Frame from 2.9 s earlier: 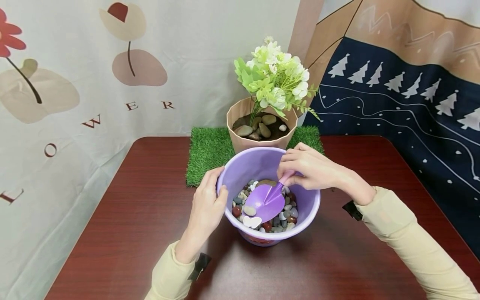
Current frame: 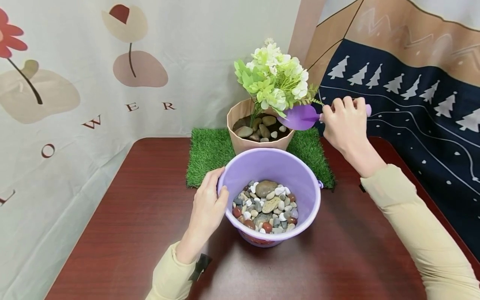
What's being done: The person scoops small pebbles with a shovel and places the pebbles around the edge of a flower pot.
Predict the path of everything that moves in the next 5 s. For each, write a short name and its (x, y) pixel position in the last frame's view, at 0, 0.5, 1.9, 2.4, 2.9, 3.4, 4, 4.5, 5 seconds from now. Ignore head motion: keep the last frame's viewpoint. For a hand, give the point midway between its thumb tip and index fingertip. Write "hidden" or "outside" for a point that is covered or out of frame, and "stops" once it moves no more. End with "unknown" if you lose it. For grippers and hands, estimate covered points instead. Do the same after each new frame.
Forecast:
purple plastic shovel: (306, 118) (288, 138) (257, 185) (261, 186) (260, 187) (261, 186) (256, 191) (256, 201) (257, 204)
right hand: (322, 111) (308, 129) (262, 177) (267, 174) (268, 177) (271, 176) (264, 178) (262, 185) (263, 189)

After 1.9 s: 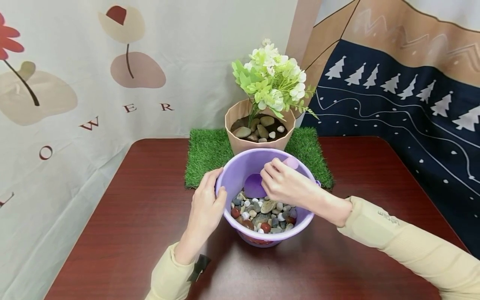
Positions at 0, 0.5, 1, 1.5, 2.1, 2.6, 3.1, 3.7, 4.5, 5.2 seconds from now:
purple plastic shovel: (256, 185) (259, 186) (258, 187) (259, 186) (255, 192) (255, 202) (256, 204) (258, 201) (267, 191) (283, 154)
scoop of small pebbles: hidden hidden hidden hidden hidden hidden (237, 216) (239, 215) (244, 203) (262, 157)
right hand: (261, 178) (266, 175) (266, 177) (270, 176) (262, 179) (260, 186) (262, 189) (266, 186) (280, 179) (299, 147)

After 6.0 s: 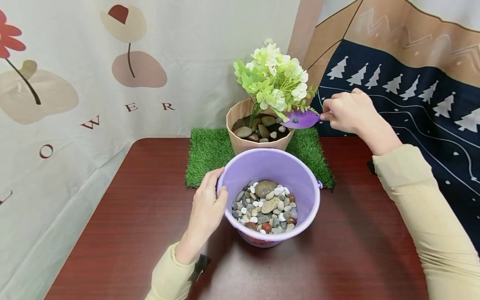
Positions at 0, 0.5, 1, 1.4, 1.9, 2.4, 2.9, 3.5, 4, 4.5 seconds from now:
purple plastic shovel: (307, 119) (306, 112) (306, 115) (297, 128) (281, 161) (268, 187) (264, 188) (264, 193) (263, 198) (264, 203)
right hand: (319, 116) (320, 106) (319, 110) (316, 121) (296, 146) (275, 175) (270, 177) (267, 179) (267, 181) (268, 186)

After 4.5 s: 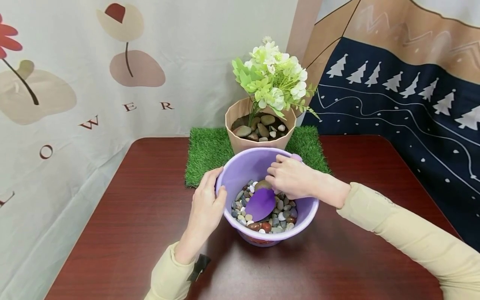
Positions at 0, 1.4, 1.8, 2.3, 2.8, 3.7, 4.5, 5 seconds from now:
purple plastic shovel: (263, 203) (261, 205) (262, 201) (263, 199) (267, 187) (289, 137) (284, 121) (276, 118)
scoop of small pebbles: (247, 220) (248, 222) (245, 216) (245, 213) (247, 197) (265, 138) (266, 118) hidden
right hand: (267, 186) (263, 189) (268, 185) (269, 183) (277, 172) (301, 131) (295, 118) (286, 114)

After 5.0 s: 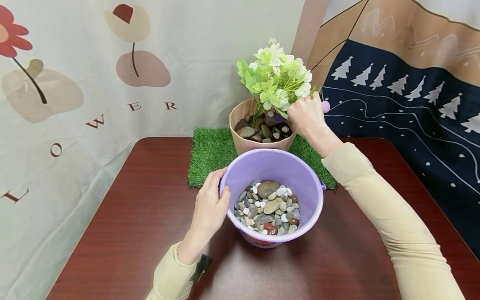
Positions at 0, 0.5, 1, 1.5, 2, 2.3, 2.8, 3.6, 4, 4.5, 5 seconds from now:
purple plastic shovel: (281, 119) (275, 119) (279, 115) (292, 127) (284, 164) (283, 174) (279, 179) (282, 199) stops
right hand: (291, 116) (287, 113) (293, 110) (311, 128) (301, 152) (294, 161) (283, 166) (277, 179) (276, 188) stops

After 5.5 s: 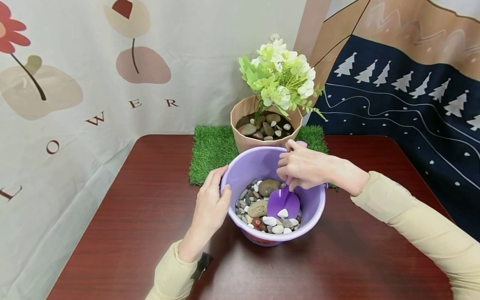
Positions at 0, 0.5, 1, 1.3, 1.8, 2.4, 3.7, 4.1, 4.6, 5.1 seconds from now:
purple plastic shovel: (284, 201) (283, 205) (283, 202) (282, 195) (285, 179) (296, 150) (268, 123) (265, 122) stops
scoop of small pebbles: (280, 222) (278, 222) (276, 216) (271, 208) (271, 189) (280, 152) (251, 123) (250, 120) stops
right hand: (280, 187) (279, 191) (285, 185) (288, 180) (295, 167) (311, 143) (277, 118) (273, 116) stops

